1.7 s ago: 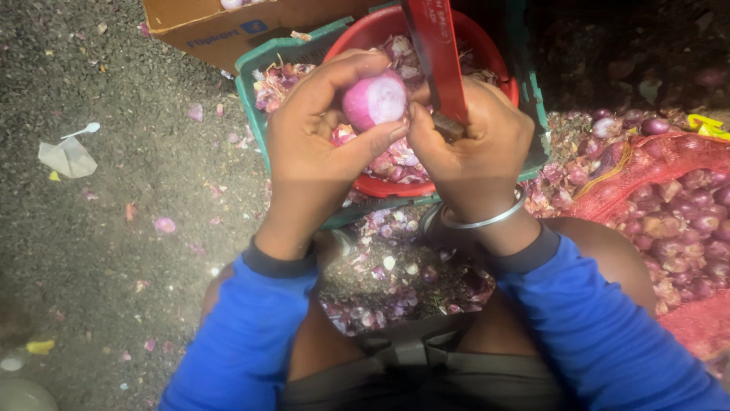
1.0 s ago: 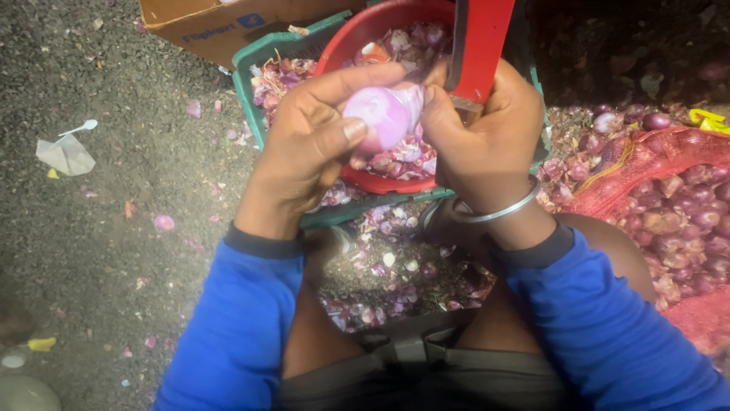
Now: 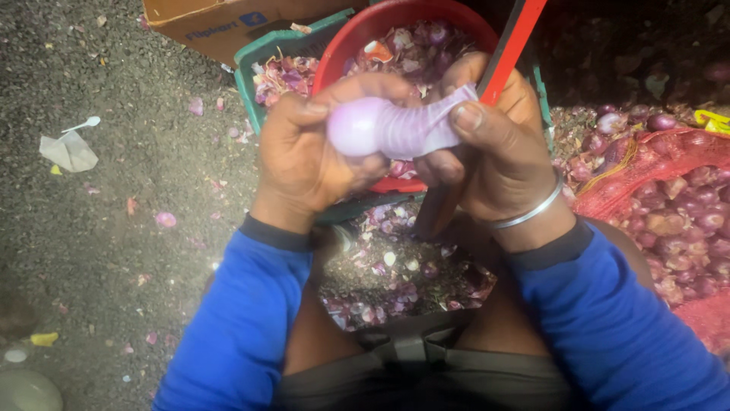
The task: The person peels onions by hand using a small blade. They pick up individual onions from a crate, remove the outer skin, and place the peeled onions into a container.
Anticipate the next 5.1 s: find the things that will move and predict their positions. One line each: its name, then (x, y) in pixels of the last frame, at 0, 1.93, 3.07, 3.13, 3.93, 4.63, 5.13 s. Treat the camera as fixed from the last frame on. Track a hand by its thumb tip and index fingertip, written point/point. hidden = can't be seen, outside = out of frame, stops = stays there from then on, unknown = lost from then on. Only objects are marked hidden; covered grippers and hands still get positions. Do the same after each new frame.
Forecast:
long red knife with wooden handle: (505, 59) hidden (472, 24) (469, 24) (450, 20) (459, 29) (456, 24)
small onion with tan-pink skin: hidden hidden (418, 85) (419, 84) (392, 75) (391, 87) (391, 83)
left hand: (317, 97)/(394, 95) (363, 66)/(348, 76) (424, 90)/(426, 43) (428, 92)/(435, 48) (408, 97)/(396, 49) (401, 95)/(392, 59) (397, 90)/(397, 48)

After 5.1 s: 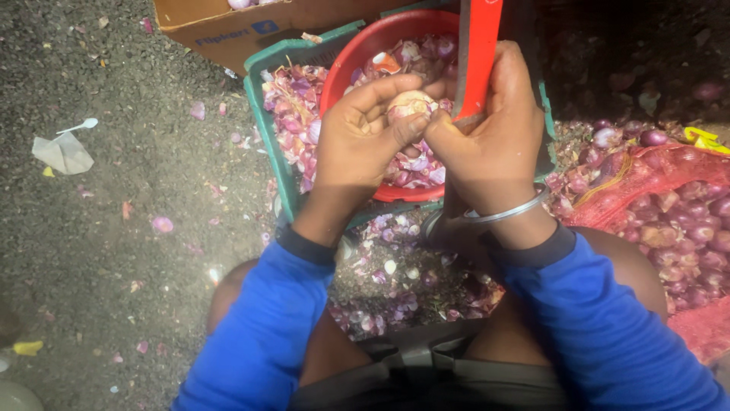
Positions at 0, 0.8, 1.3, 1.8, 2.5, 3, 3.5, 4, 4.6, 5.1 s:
long red knife with wooden handle: (477, 63) (535, 53) (411, 82) (391, 82) (389, 83) (357, 108) (357, 107) (330, 124) (398, 77) (418, 87)
small onion with tan-pink skin: (411, 112) (382, 88) (356, 102) (372, 135) (365, 133) (324, 124) (339, 124) (349, 125) (352, 97) (379, 119)
left hand: (417, 119)/(416, 80) (356, 78)/(388, 50) (296, 65)/(373, 71) (315, 68)/(376, 63) (310, 74)/(382, 97) (263, 67)/(333, 70) (273, 76)/(344, 74) (313, 64)/(366, 60) (323, 67)/(362, 84) (344, 75)/(366, 124)
right hand: (432, 106)/(462, 65) (472, 85)/(528, 32) (414, 126)/(408, 121) (400, 131)/(397, 126) (396, 129)/(385, 121) (378, 160)/(368, 150) (377, 169)/(360, 160) (359, 188)/(365, 218) (408, 119)/(411, 104) (379, 136)/(385, 94)

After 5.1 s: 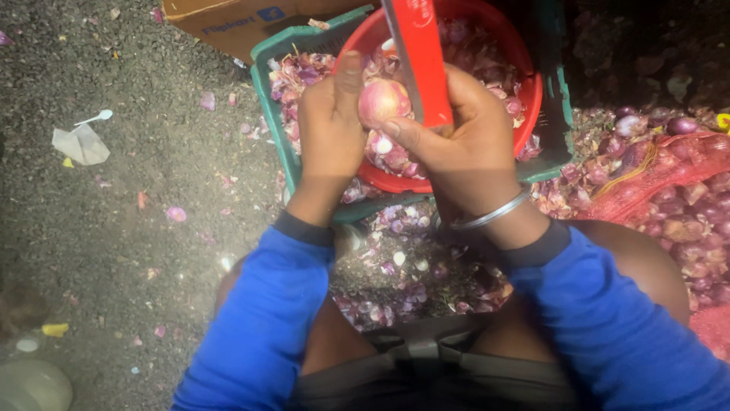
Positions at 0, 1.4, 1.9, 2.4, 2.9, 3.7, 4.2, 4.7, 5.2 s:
long red knife with wooden handle: (425, 69) (440, 60) (450, 54) (398, 58) (384, 63) (389, 64) (371, 84) (356, 72) (328, 31)
small onion with tan-pink skin: (384, 104) (393, 95) (410, 79) (355, 92) (356, 103) (356, 101) (354, 111) (352, 104) (323, 74)
left hand: (348, 57)/(373, 109) (358, 62)/(404, 94) (346, 64)/(352, 79) (330, 42)/(372, 66) (309, 50)/(370, 83) (301, 47)/(368, 57) (309, 55)/(356, 46) (315, 63)/(357, 64) (275, 45)/(320, 38)
right hand: (384, 121)/(391, 77) (409, 116)/(407, 62) (426, 103)/(420, 70) (412, 101)/(412, 95) (396, 116)/(393, 126) (402, 120)/(396, 120) (383, 139)/(380, 129) (371, 119)/(349, 109) (368, 117)/(361, 118)

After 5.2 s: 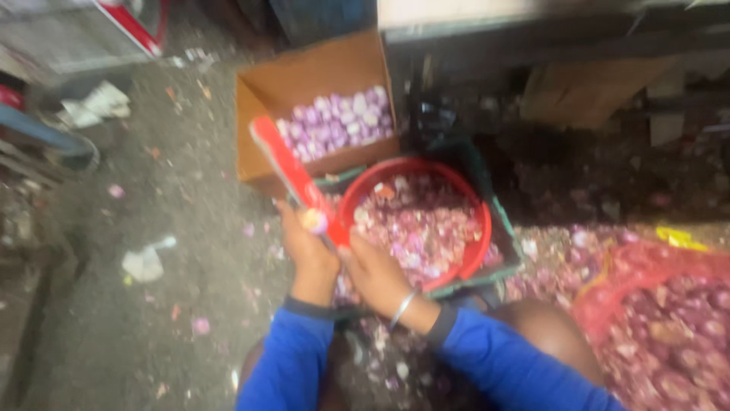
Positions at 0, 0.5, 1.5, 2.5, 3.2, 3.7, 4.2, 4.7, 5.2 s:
long red knife with wooden handle: (315, 201) (331, 211) (324, 179) (366, 195) (358, 202) (371, 197) (406, 200) (425, 197) (427, 198)
small onion with tan-pink skin: (314, 220) (332, 225) (330, 209) (341, 217) (350, 224) (359, 242) (360, 249) (367, 257) (349, 250)
left hand: (282, 206)/(311, 200) (315, 211)/(334, 216) (301, 185)/(331, 183) (324, 211)/(345, 203) (338, 219)/(366, 217) (347, 241)/(369, 216) (373, 245)/(363, 234) (360, 250)/(383, 240) (343, 258)/(352, 236)
right hand: (341, 249)/(338, 249) (346, 246)/(337, 256) (350, 229)/(338, 224) (380, 242)/(378, 247) (379, 243)/(386, 244) (383, 242)/(384, 237) (382, 241)/(393, 221) (400, 226)/(411, 215) (403, 227)/(416, 216)

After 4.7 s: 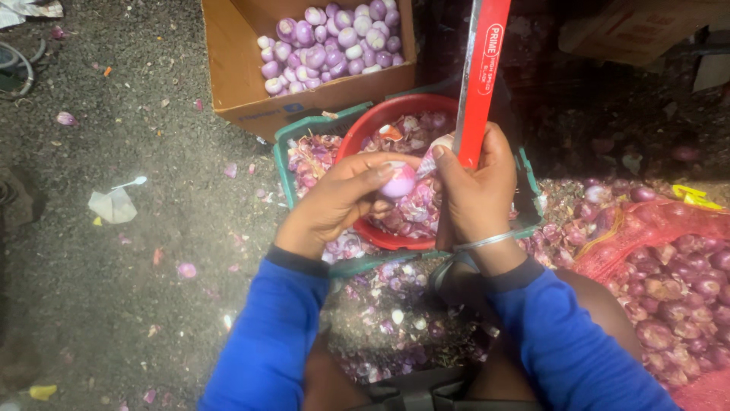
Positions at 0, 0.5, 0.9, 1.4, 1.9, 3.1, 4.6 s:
long red knife with wooden handle: (473, 112) (476, 113) (416, 132) (429, 125) (423, 123) (389, 126) (375, 138)
small onion with tan-pink skin: (397, 179) (373, 173) (353, 153) (390, 159) (388, 146) (392, 168) (387, 177)
left hand: (391, 170)/(417, 162) (366, 181)/(377, 157) (346, 150)/(369, 138) (389, 179)/(391, 136) (381, 157)/(393, 135) (399, 184)/(401, 147) (415, 196)/(395, 161)
right hand: (437, 147)/(453, 134) (440, 148)/(458, 137) (412, 169)/(412, 154) (401, 177)/(409, 148) (417, 165)/(422, 150) (412, 171)/(424, 166) (412, 187)/(417, 172)

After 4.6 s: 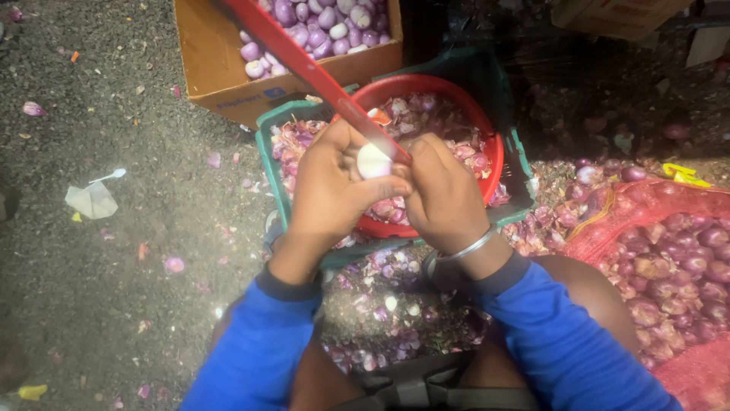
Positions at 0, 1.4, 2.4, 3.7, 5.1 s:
long red knife with wooden handle: (360, 120) (418, 121) (403, 79) (391, 96) (416, 101)
small onion with tan-pink skin: (374, 162) (376, 176) (373, 143) (379, 154) (378, 169)
left hand: (404, 182)/(383, 145) (396, 199)/(373, 156) (384, 164)/(377, 129) (385, 165)/(392, 151) (382, 161)/(395, 158)
right hand: (401, 172)/(407, 156) (405, 171)/(406, 144) (400, 150)/(409, 131) (402, 157)/(414, 132) (393, 163)/(421, 133)

